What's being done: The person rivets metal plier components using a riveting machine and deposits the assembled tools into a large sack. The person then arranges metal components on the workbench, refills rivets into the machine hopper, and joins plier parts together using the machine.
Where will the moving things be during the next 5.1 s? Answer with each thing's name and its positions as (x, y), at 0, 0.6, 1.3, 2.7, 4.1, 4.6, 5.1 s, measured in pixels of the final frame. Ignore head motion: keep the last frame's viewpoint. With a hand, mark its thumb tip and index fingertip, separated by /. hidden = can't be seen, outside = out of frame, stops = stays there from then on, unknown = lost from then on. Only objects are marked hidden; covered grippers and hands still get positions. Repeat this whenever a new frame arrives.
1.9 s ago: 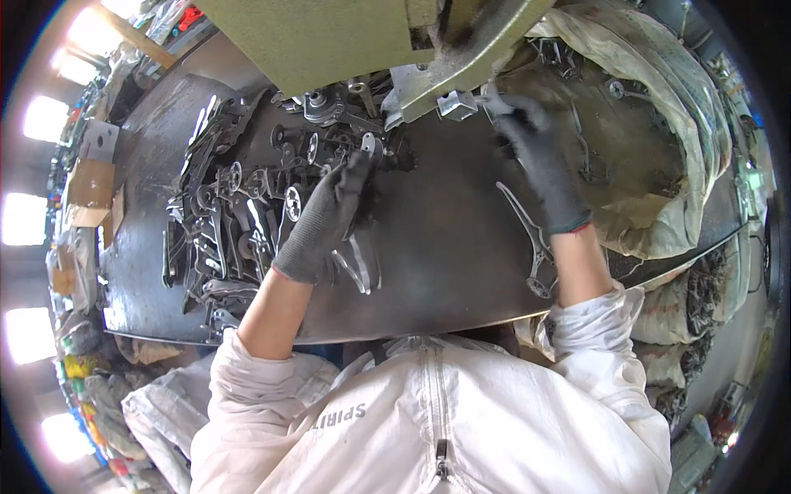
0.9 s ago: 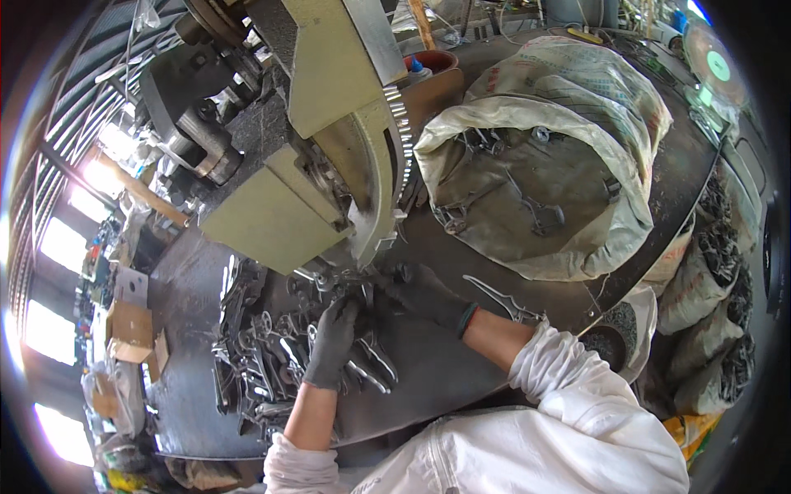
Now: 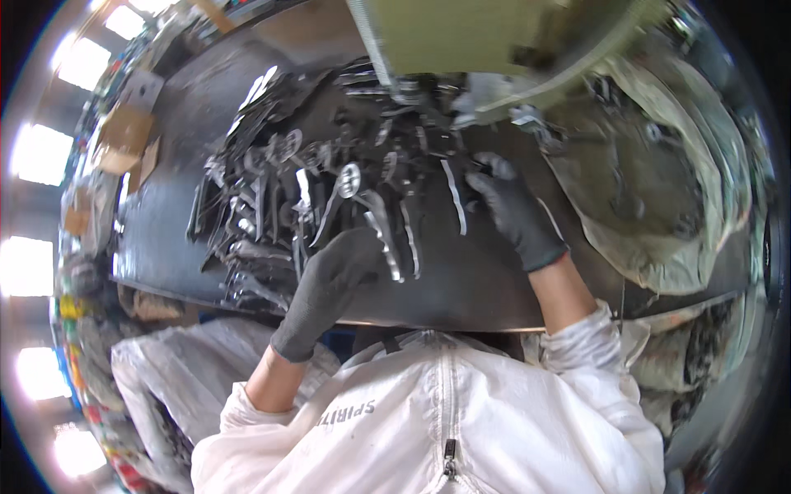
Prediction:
large bunch of assembled pliers: (331, 191) (331, 191) (337, 176) (330, 116) (208, 134) hidden hidden
dark plier handle: (452, 191) (421, 178) hidden hidden hidden hidden hidden
left hand: (364, 251)/(373, 234) (224, 226)/(232, 211) (270, 139)/(274, 143) (300, 111)/(319, 105) (179, 125)/(197, 123) (136, 486)/(125, 485) (150, 425)/(134, 413)
right hand: (469, 178)/(462, 167) (466, 172)/(461, 154) (372, 204)/(411, 143) (367, 108)/(376, 84) (203, 81)/(202, 90) (128, 403)/(119, 382) (284, 141)/(298, 116)

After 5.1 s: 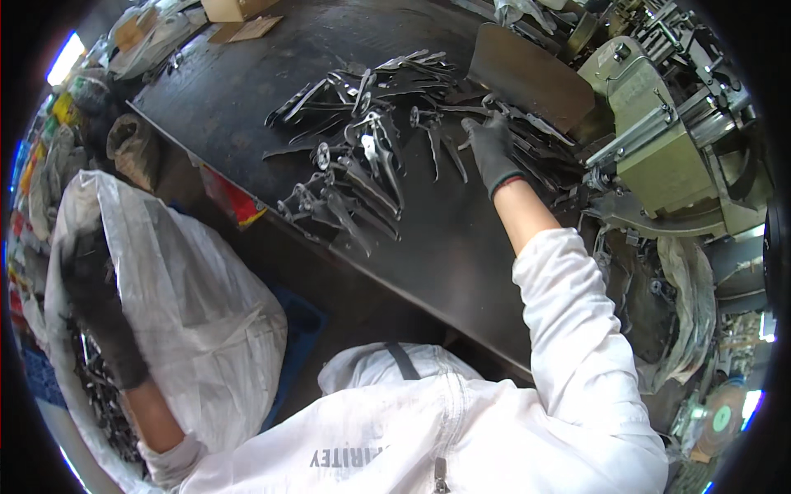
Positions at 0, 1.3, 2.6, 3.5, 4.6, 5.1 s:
steel bowl: hidden hidden hidden (528, 414) (507, 409) (606, 438)
small bunch of assembled pliers: (352, 179) (329, 161) (119, 141) hidden hidden hidden
dark plier handle: hidden hidden hidden hidden (483, 180) (466, 169)
left hand: (76, 299)/(63, 268) (327, 164)/(311, 153) (190, 238)/(184, 211) (330, 146)/(323, 140) (487, 192)/(487, 180) (471, 195)/(477, 183)
right hand: (443, 116)/(458, 106) (422, 153)/(440, 129) (133, 200)/(145, 128) (558, 433)/(561, 428) (503, 425)/(505, 419) (587, 465)/(591, 459)

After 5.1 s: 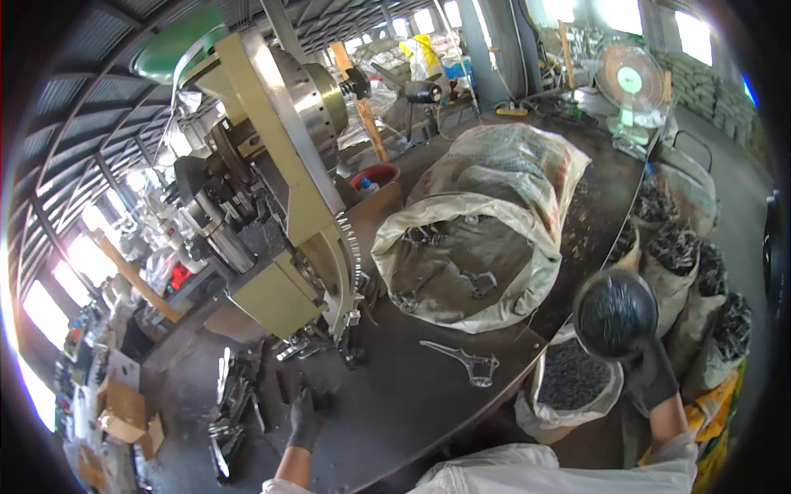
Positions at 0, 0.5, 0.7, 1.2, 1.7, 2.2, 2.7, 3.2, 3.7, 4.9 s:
steel bowl: (614, 314) outside outside (152, 14) (583, 202) (593, 354) (568, 379) (547, 379) stops
silver plier frame: (465, 359) (465, 359) (465, 359) (465, 359) (465, 359) (465, 359) (465, 359) (465, 359) (358, 334) (346, 350)
dark plier handle: (305, 395) (296, 408) (289, 399) (282, 407) (300, 393) (313, 391) (313, 392) (307, 390) (321, 359) (324, 359)
left hand: (325, 399)/(320, 389) (317, 405)/(304, 390) (313, 402)/(303, 393) (311, 405)/(302, 399) (312, 397)/(304, 392) (319, 397)/(309, 400) (317, 401)/(307, 395) (311, 399)/(309, 397) (333, 366)/(346, 370) (338, 359)/(351, 360)
right hand: (636, 341)/(633, 334) outside outside outside (617, 225)/(609, 213) (605, 361)/(614, 348) (576, 389)/(576, 385) (490, 346)/(468, 343) (372, 334)/(368, 334) (352, 349)/(351, 350)

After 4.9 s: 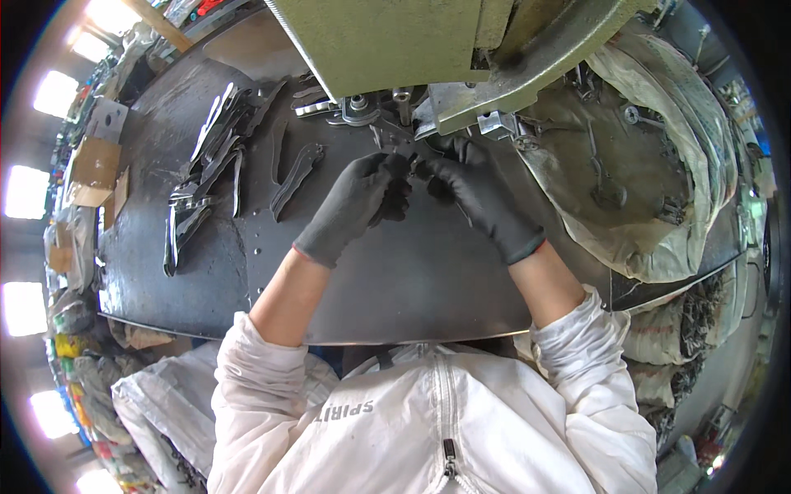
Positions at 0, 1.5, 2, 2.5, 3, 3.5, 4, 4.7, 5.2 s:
silver plier frame: (418, 154) (409, 147) (422, 156) (356, 236) stops
silver plier frame: hidden hidden hidden (543, 138) (415, 150) (421, 161) (418, 163) (329, 194) (329, 194)
silver plier frame: (601, 175) (601, 175) (601, 175) (601, 175) (601, 175) (601, 175) (601, 175) (609, 181) (455, 137)
dark plier handle: (395, 173) (380, 217) (414, 210) (392, 236) (368, 266) stops
dark plier handle: (295, 179) (300, 180) (382, 184) (385, 188) (393, 177) (390, 195) (408, 214) hidden hidden
dark plier handle: hidden hidden (294, 201) (294, 201) (294, 201) (290, 188) (286, 175) (373, 181) (392, 163)
left hand: (396, 160)/(411, 169) (298, 198)/(289, 175) (379, 197)/(391, 205) (381, 192)/(394, 198) (402, 158)/(413, 169) (312, 168)/(301, 154) (302, 188)/(289, 178) (387, 201)/(385, 204) (391, 160)/(405, 175)
right hand: (428, 157)/(422, 156) (424, 171)/(423, 168) (428, 175)/(426, 175) (561, 133)/(552, 118) (428, 156)/(422, 151) (429, 166)/(427, 163) (428, 176)/(426, 175) (602, 156)/(588, 139) (469, 146)/(465, 141)

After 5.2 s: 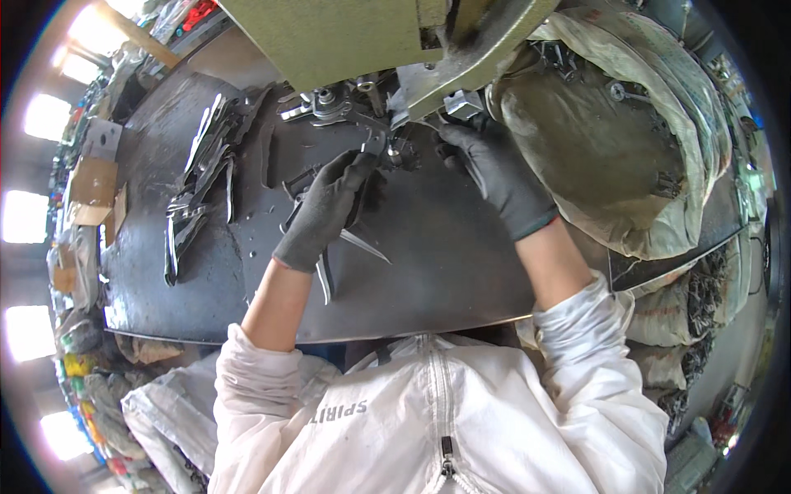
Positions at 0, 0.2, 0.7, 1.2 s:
silver plier frame: (433, 126) (407, 132) (385, 145) (387, 142)
dark plier handle: (368, 154) (379, 158) (371, 172) (372, 172)
left hand: (367, 152)/(384, 167) (376, 157)/(387, 163) (369, 159)/(379, 161) (351, 120)/(350, 113)
right hand: (445, 132)/(441, 128) (422, 133)/(415, 129) (399, 153)/(400, 151) (399, 149)/(399, 149)

